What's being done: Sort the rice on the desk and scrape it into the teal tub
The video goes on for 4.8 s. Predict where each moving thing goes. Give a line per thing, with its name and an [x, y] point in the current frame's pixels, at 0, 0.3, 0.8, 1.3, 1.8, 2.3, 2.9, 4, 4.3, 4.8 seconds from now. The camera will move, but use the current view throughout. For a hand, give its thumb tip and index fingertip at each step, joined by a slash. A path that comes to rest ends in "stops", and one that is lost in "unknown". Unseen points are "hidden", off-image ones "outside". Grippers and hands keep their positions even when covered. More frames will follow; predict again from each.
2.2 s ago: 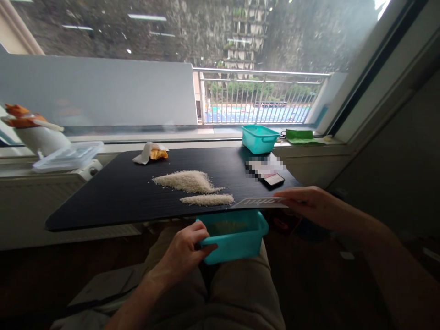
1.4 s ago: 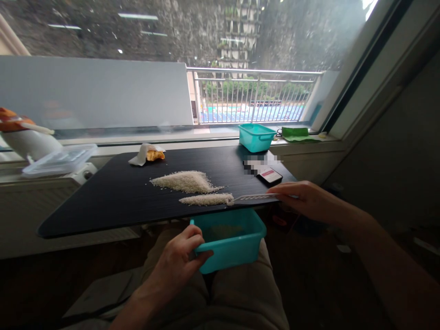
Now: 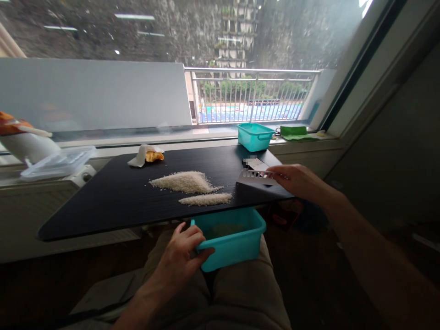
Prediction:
white slotted plastic scraper: [263, 184] [259, 189] [258, 192] [256, 195] [250, 195] [244, 196] [257, 189] [253, 197] [249, 198] [245, 191]
right hand: [273, 175]/[264, 173] [272, 185]/[263, 183] [274, 188]/[264, 185] [271, 190]/[260, 187] [269, 191]/[259, 190] [259, 190]/[250, 189] [272, 183]/[263, 182] [267, 190]/[259, 191] [263, 190]/[255, 190] [260, 186]/[251, 183]

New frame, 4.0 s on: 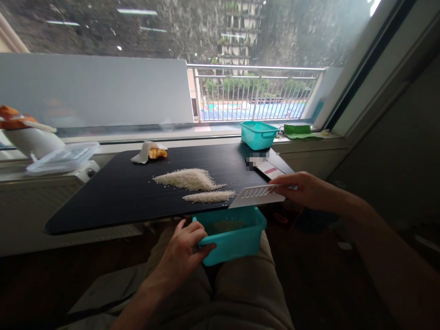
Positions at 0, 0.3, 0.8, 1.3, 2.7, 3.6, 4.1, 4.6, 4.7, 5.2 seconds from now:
white slotted plastic scraper: [257, 195] [253, 196] [249, 189] [247, 189] [247, 188] [247, 193] [244, 194] [256, 191] [251, 194] [241, 195]
right hand: [271, 189]/[263, 189] [267, 189]/[259, 189] [264, 184]/[255, 182] [262, 185]/[254, 184] [261, 184]/[253, 181] [263, 187]/[255, 187] [258, 189]/[250, 187] [273, 187]/[262, 186] [268, 188]/[258, 186] [256, 189]/[248, 187]

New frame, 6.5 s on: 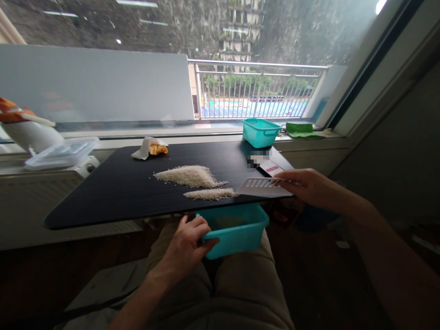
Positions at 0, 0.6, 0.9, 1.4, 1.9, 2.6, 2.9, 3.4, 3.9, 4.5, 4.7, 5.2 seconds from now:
white slotted plastic scraper: [263, 187] [262, 184] [260, 182] [264, 191] [260, 182] [259, 192] [258, 192] [254, 189] [256, 184] [258, 189] [251, 189] [255, 196]
right hand: [278, 183]/[269, 182] [278, 180]/[268, 178] [273, 176]/[265, 176] [279, 185]/[270, 185] [273, 178]/[265, 177] [275, 187]/[267, 187] [274, 186]/[265, 186] [270, 183]/[261, 181] [270, 179]/[261, 178] [274, 185]/[265, 185] [269, 185]/[259, 184] [275, 190]/[263, 189]

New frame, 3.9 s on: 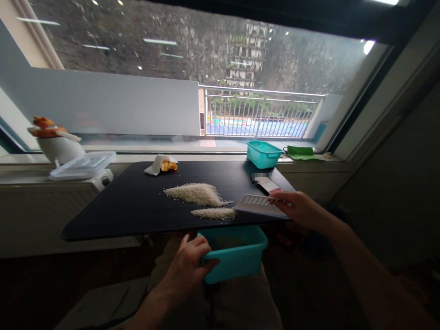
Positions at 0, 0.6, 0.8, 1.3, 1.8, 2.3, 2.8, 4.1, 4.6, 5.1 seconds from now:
white slotted plastic scraper: [261, 206] [262, 211] [256, 211] [260, 218] [247, 210] [247, 213] [251, 216] [239, 211] [240, 211] [243, 214]
right hand: [274, 202]/[265, 200] [278, 209]/[269, 208] [273, 208]/[263, 207] [278, 214]/[268, 212] [264, 207]/[254, 205] [263, 209]/[252, 207] [267, 212]/[257, 212] [256, 207]/[247, 208] [256, 207]/[246, 207] [259, 210]/[249, 210]

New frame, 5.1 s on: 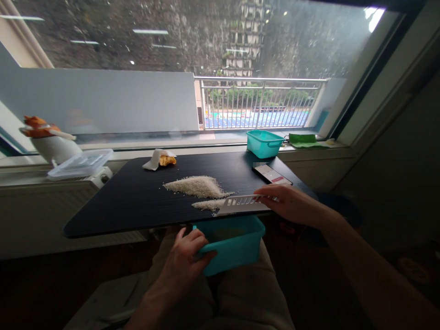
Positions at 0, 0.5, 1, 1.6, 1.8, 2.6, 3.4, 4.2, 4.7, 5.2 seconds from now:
teal plastic tub: [229, 243] [225, 242] [222, 243] [222, 243] [222, 243] [222, 243] [219, 243] stops
white slotted plastic scraper: [244, 204] [235, 205] [231, 199] [233, 202] [241, 200] [243, 203] [238, 201] [233, 204] [229, 203] [229, 199]
left hand: [214, 250]/[206, 256] [209, 250]/[203, 256] [206, 251]/[201, 255] [207, 250]/[201, 255] [207, 251]/[201, 255] [207, 251]/[200, 256] [203, 251]/[196, 257] stops
right hand: [261, 198]/[251, 199] [251, 198]/[241, 198] [246, 193]/[236, 194] [250, 195]/[240, 196] [256, 195]/[246, 196] [258, 197]/[249, 198] [253, 196]/[245, 199] [246, 198]/[239, 200] [245, 197]/[236, 198] [244, 196]/[235, 197]

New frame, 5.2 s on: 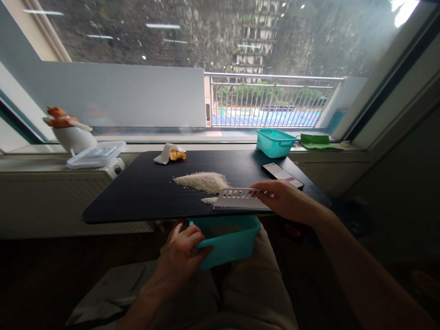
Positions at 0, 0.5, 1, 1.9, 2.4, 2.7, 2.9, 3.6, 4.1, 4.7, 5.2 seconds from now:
teal plastic tub: [225, 239] [226, 239] [239, 239] stops
white slotted plastic scraper: [241, 197] [236, 201] [272, 192] [276, 203] [276, 200] [266, 191] [268, 193] [276, 199] [276, 200] [274, 198] [271, 200]
left hand: [209, 246]/[203, 250] [210, 246]/[203, 251] [224, 245]/[217, 249] stops
right hand: [257, 194]/[246, 195] [253, 197]/[243, 199] [288, 188]/[279, 188] [292, 199]/[282, 199] [289, 196]/[280, 196] [282, 187]/[272, 185] [282, 190]/[273, 189] [291, 196]/[281, 195] [292, 199]/[283, 198] [288, 196]/[278, 195] [285, 196]/[275, 194]

